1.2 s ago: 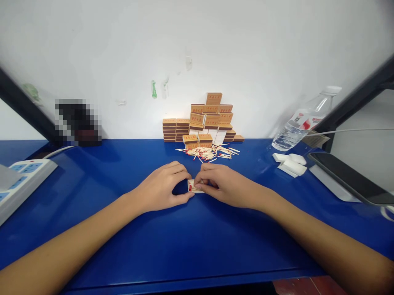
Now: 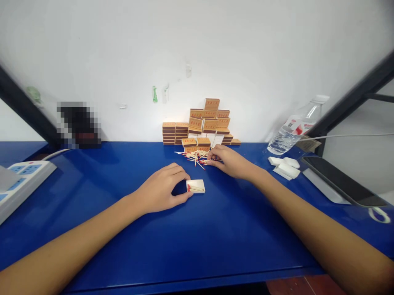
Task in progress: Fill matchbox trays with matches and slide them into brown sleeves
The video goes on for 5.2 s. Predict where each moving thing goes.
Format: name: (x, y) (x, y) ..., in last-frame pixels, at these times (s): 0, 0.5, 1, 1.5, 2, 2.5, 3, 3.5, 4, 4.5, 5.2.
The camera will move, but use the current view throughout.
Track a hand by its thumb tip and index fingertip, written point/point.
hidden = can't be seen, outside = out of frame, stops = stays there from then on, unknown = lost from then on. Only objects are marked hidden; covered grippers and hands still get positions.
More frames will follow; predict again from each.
small bunch of red-tipped matches: hidden hidden (209, 158) (192, 179) (193, 179) hidden hidden hidden hidden hidden hidden
right hand: (206, 160)/(210, 162) (208, 162)/(210, 164) (210, 159)/(212, 162) (199, 176)/(199, 181) (202, 178)/(204, 179) (200, 176)/(202, 178) (209, 161)/(213, 164) (209, 165)/(209, 162) (207, 165)/(208, 165) (209, 168)/(214, 168) (211, 166)/(217, 168)

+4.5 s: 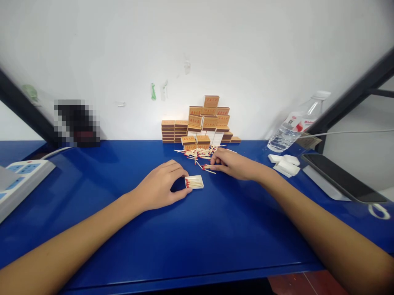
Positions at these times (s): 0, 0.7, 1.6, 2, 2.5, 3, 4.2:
small bunch of red-tipped matches: (208, 166) (209, 166) (195, 179) (194, 179) (193, 180) hidden hidden
right hand: (208, 167)/(214, 167) (210, 164)/(216, 167) (202, 178)/(204, 181) (200, 179)/(200, 180) (198, 183)/(201, 185) (196, 182)/(195, 186) (199, 185)/(195, 190)

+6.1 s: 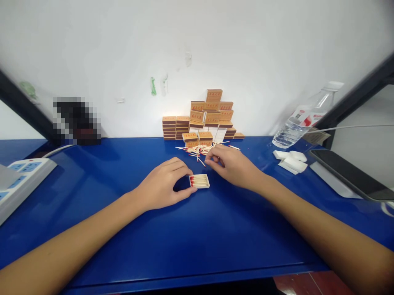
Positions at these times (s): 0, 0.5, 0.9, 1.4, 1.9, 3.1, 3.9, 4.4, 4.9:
red-tipped wooden match: hidden (209, 165) (197, 171) (195, 177) hidden hidden hidden hidden hidden
right hand: (208, 161)/(207, 163) (209, 163)/(208, 164) (201, 170)/(202, 173) (198, 177)/(201, 182) (209, 159)/(196, 157) (192, 175)/(192, 180) (197, 179)/(204, 180) (197, 177)/(203, 179) (220, 155)/(220, 158)

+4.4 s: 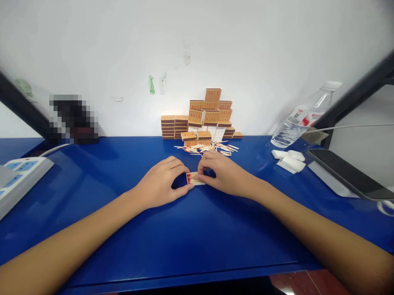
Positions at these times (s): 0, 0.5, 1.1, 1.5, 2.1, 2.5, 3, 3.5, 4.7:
small bunch of red-tipped matches: hidden (217, 167) (213, 166) (217, 163) (215, 163) (198, 169) (195, 176) hidden hidden
right hand: (196, 176)/(202, 178) (219, 154)/(218, 156) (215, 167)/(223, 169) (218, 161)/(225, 164) (216, 162)/(221, 166) (201, 167)/(204, 170) (195, 176)/(200, 178) (196, 175)/(201, 177) (202, 167)/(204, 170)

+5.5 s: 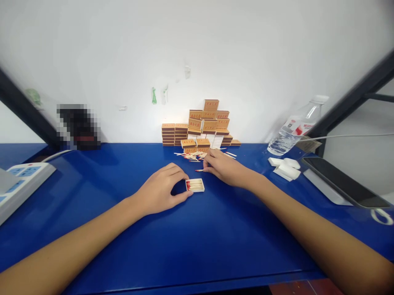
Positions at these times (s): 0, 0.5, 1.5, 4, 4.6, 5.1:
red-tipped wooden match: (201, 170) (194, 173) (192, 180) hidden hidden hidden
red-tipped wooden match: hidden hidden hidden hidden (220, 175) (194, 182)
right hand: (204, 168)/(205, 170) (202, 170)/(203, 174) (196, 179)/(197, 183) (211, 155)/(196, 152) (220, 171)/(224, 173) (200, 183)/(199, 185)

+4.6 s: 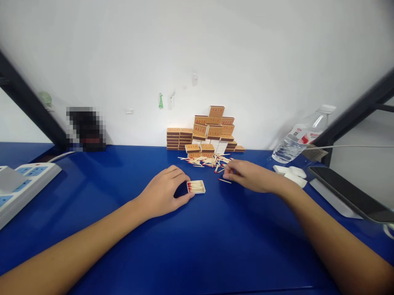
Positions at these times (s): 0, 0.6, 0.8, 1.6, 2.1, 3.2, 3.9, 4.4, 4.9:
red-tipped wooden match: (225, 181) (199, 187) hidden hidden hidden hidden hidden hidden hidden
red-tipped wooden match: hidden hidden hidden (209, 175) (200, 185) hidden hidden hidden hidden
right hand: (225, 177)/(229, 179) (205, 189)/(204, 192) (206, 188)/(204, 191) (213, 175)/(215, 179) (208, 183)/(208, 186) (209, 184)/(207, 185) (207, 191)/(204, 194) (208, 194)/(192, 192) (207, 194)/(191, 186)

